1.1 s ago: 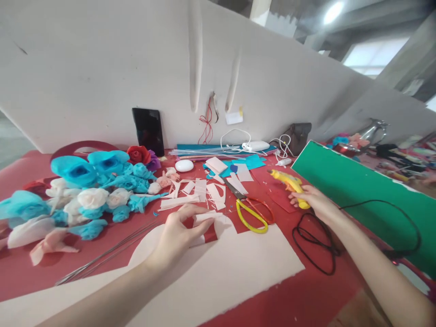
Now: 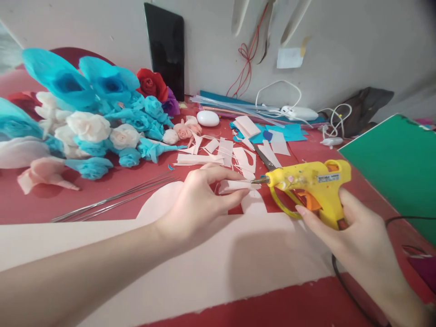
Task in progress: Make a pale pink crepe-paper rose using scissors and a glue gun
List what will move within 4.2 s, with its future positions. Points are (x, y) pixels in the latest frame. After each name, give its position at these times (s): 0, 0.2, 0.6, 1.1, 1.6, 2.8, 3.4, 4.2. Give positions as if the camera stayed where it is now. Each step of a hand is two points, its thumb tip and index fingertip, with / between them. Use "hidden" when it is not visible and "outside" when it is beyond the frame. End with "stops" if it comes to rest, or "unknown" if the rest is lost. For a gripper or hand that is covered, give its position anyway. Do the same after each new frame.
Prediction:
yellow hot glue gun: (319, 184) (316, 184) (316, 184) (319, 183) (326, 182) stops
right hand: (299, 207)/(308, 203) (298, 207)/(308, 204) (298, 207)/(307, 206) (300, 208)/(314, 209) (301, 207)/(325, 216) (302, 207)/(328, 215) (303, 209)/(325, 213) (302, 207)/(325, 211)

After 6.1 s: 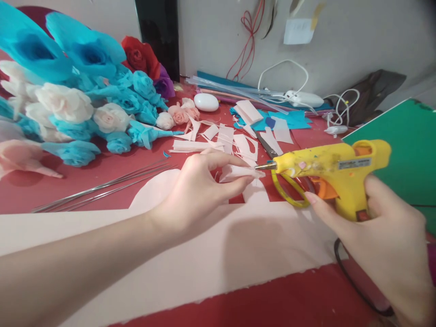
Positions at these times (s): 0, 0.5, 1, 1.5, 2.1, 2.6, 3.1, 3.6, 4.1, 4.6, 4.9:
yellow hot glue gun: (341, 167) (344, 167) (343, 168) (341, 167) (338, 168) (355, 164) (346, 167) (347, 168) (350, 171) stops
pale pink crepe-paper rosebud on a wire stem: (239, 172) (239, 171) (239, 171) (238, 171) (239, 171) (239, 171) (239, 172) (246, 177) stops
left hand: (249, 177)/(252, 176) (248, 177)/(250, 177) (250, 175)/(252, 175) (249, 176)/(252, 175) (250, 177)/(251, 180) (249, 176)/(252, 175) (246, 177)/(246, 176) (257, 181)/(253, 183) (261, 186)/(263, 182) (261, 185)/(263, 179) (260, 186)/(263, 185)
right hand: (306, 197)/(340, 208) (310, 197)/(348, 210) (308, 196)/(342, 208) (310, 197)/(347, 210) (306, 199)/(348, 214) (318, 194)/(364, 210) (340, 171)/(346, 180) (287, 190)/(289, 167) (265, 183)/(268, 180) (266, 184)/(268, 182) (266, 184)/(266, 184)

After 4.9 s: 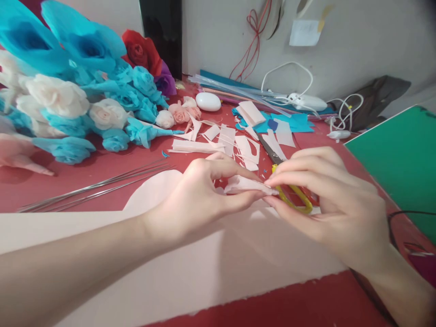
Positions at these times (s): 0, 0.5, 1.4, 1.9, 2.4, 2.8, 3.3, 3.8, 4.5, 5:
pale pink crepe-paper rosebud on a wire stem: (247, 185) (247, 184) (247, 186) (245, 186) (247, 186) (242, 179) (244, 176) (244, 174) (306, 178) hidden
left hand: (263, 192)/(267, 191) (264, 190)/(265, 188) (260, 195)/(267, 186) (262, 194)/(265, 188) (262, 192)/(268, 184) (255, 188)/(259, 187) (259, 179)/(257, 186) (262, 175)/(254, 185) (306, 224)/(309, 201) unknown
right hand: (270, 190)/(271, 190) (269, 191)/(272, 187) (271, 186)/(272, 179) (271, 187)/(264, 184) (272, 191)/(284, 150) (277, 202)/(285, 153) (284, 201)/(313, 142) (280, 190)/(307, 130) (304, 179)/(287, 147) unknown

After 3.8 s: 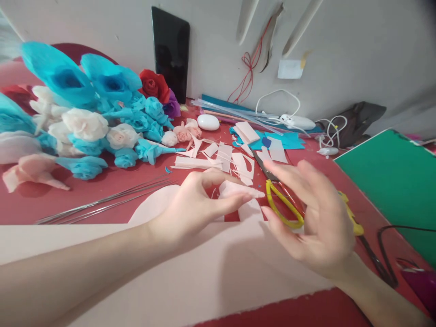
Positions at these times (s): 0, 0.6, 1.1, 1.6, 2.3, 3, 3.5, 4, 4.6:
pale pink crepe-paper rosebud on a wire stem: (238, 191) (284, 197) (362, 215) (385, 148) (352, 151) (323, 127) (340, 121) (365, 104) (393, 93)
left hand: (253, 192)/(247, 200) (279, 235)/(282, 217) unknown
right hand: (268, 205)/(281, 162) (286, 198)/(270, 171) (313, 199)/(309, 165) (362, 172)/(313, 166) (346, 178)/(315, 196) (328, 186)/(312, 223) (336, 193)/(319, 226) (335, 192)/(329, 228) (353, 184)/(328, 187)

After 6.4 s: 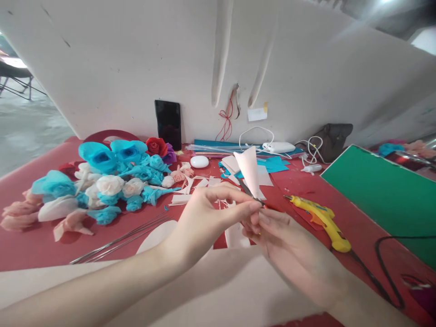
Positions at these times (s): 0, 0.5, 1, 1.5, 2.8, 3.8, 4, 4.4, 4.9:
pale pink crepe-paper rosebud on a wire stem: (249, 168) (257, 160) (253, 164) (254, 163) (264, 160) (277, 154) (261, 160) (246, 169) (182, 111)
left hand: (261, 202)/(260, 218) (249, 195)/(251, 205) (253, 192)/(257, 202) (250, 192)/(250, 205) (261, 211)/(267, 217) (254, 198)/(249, 207) (245, 189)/(249, 197) (264, 205)/(275, 223) (211, 144)/(214, 146)
right hand: (260, 213)/(253, 219) (266, 203)/(260, 211) (264, 208)/(267, 229) (263, 208)/(265, 226) (273, 213)/(272, 231) (274, 207)/(274, 225) (270, 205)/(277, 231) (263, 217)/(264, 239) (247, 216)/(247, 225)

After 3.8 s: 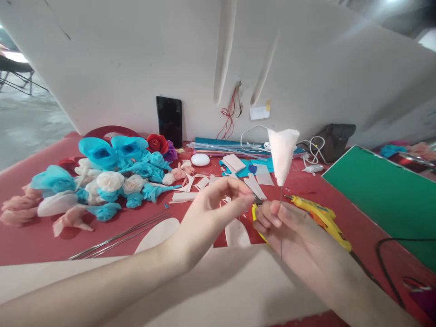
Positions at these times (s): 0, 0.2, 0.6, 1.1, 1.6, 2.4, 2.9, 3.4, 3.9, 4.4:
pale pink crepe-paper rosebud on a wire stem: (282, 153) (265, 158) (249, 168) (185, 106) (214, 136) (228, 169) (225, 178) stops
left hand: (257, 196)/(252, 206) (248, 188)/(252, 196) (268, 204)/(279, 222) (214, 140)/(217, 143) (231, 165)/(233, 170) (235, 194)/(235, 200) (235, 200)/(234, 209) stops
right hand: (278, 206)/(277, 224) (273, 205)/(280, 231) (266, 216)/(267, 238) (249, 215)/(249, 224) (264, 188)/(259, 195) (246, 187)/(246, 189) (240, 194)/(240, 185) (244, 191)/(247, 185) (248, 180)/(246, 178) (246, 180)/(245, 185)

